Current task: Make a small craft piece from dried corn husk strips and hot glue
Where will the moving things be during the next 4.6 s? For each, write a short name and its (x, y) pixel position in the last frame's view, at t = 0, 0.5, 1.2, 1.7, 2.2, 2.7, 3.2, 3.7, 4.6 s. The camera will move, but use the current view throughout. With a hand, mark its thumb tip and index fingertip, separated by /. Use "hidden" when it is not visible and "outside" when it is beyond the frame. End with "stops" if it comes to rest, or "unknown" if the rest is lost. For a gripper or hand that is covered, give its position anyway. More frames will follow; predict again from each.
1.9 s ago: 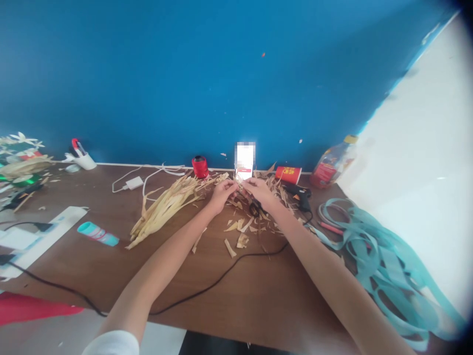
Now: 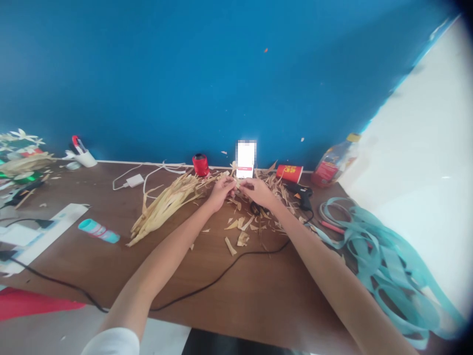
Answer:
left hand: (236, 183)/(232, 182) (240, 185)/(238, 184) (238, 185)/(236, 185) (240, 187)/(238, 184) (240, 186)/(237, 184) (240, 187)/(235, 185) (240, 191)/(240, 181) (240, 185)/(244, 191) (240, 185)/(237, 181)
right hand: (241, 187)/(240, 190) (243, 186)/(240, 186) (242, 187)/(239, 185) (243, 184)/(241, 185) (243, 184)/(241, 182) (244, 186)/(242, 188) (253, 173)/(254, 178) (246, 179)/(247, 180) (247, 182)/(248, 181)

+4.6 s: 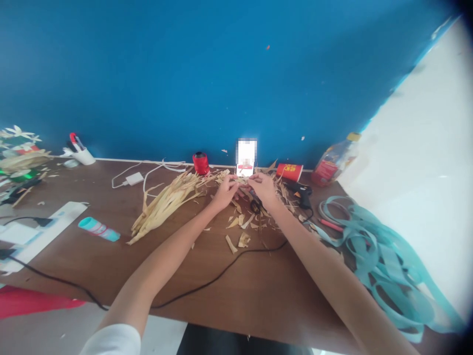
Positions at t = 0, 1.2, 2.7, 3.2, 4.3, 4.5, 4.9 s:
left hand: (241, 183)/(238, 179) (237, 179)/(234, 185) (241, 184)/(237, 187) stops
right hand: (248, 181)/(249, 180) (237, 185)/(237, 184) (244, 184)/(240, 185) (243, 186)/(239, 186) (242, 181)/(244, 180) (242, 181)/(245, 183) (240, 184)/(239, 185)

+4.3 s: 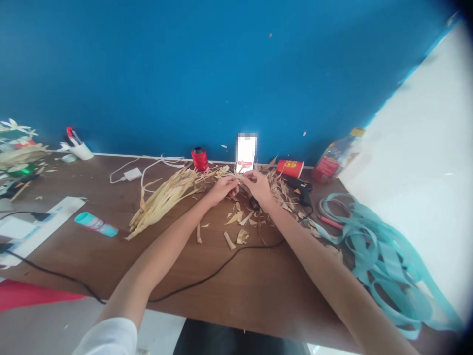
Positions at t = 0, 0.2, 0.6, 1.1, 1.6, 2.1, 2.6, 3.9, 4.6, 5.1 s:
right hand: (242, 177)/(243, 176) (241, 177)/(245, 179) (239, 180)/(238, 181) (240, 183)/(238, 185) (241, 182)/(240, 184) (239, 180)/(242, 185) (240, 183)/(241, 184) (242, 183)/(241, 183) (242, 186)/(243, 187) (243, 184)/(243, 186)

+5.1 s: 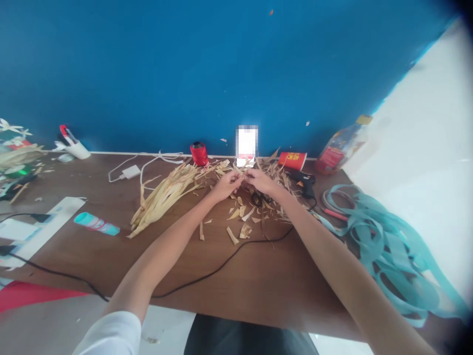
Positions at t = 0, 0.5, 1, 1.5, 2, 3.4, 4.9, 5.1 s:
black-handled scissors: (256, 196) (256, 196) (249, 187) (246, 185) stops

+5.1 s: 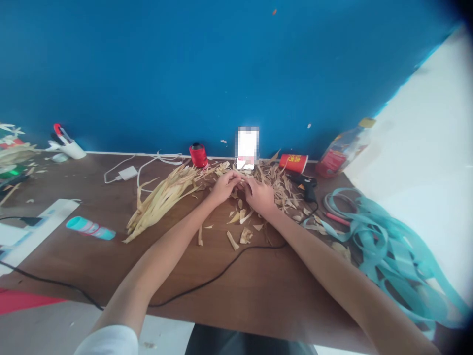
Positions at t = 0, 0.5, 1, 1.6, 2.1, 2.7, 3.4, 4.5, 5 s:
black-handled scissors: (247, 187) (246, 187) (244, 187) (245, 187) (244, 189) (239, 192) (248, 185) (256, 198) (256, 198)
left hand: (243, 178)/(241, 180) (237, 175)/(236, 178) (232, 176)/(233, 179) (238, 175)/(237, 178) (242, 179)/(241, 184) (234, 183)/(235, 186) (243, 179)/(239, 173) stops
right hand: (248, 185)/(246, 184) (248, 186)/(247, 188) (245, 188)/(246, 189) (245, 185)/(246, 186) (243, 189)/(243, 188) (238, 193)/(241, 193) (246, 183)/(247, 185) (248, 178)/(239, 173) (245, 174)/(242, 175)

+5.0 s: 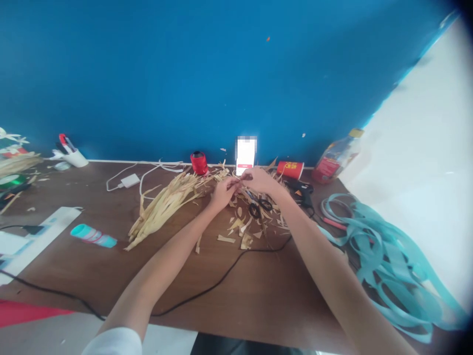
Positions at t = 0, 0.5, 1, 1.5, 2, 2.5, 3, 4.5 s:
left hand: (241, 184)/(241, 183) (240, 186)/(241, 187) (241, 184)/(240, 183) (238, 183)/(237, 184) (237, 183)/(235, 184) (233, 177)/(229, 176) (234, 178)/(234, 181) (235, 179)/(233, 181)

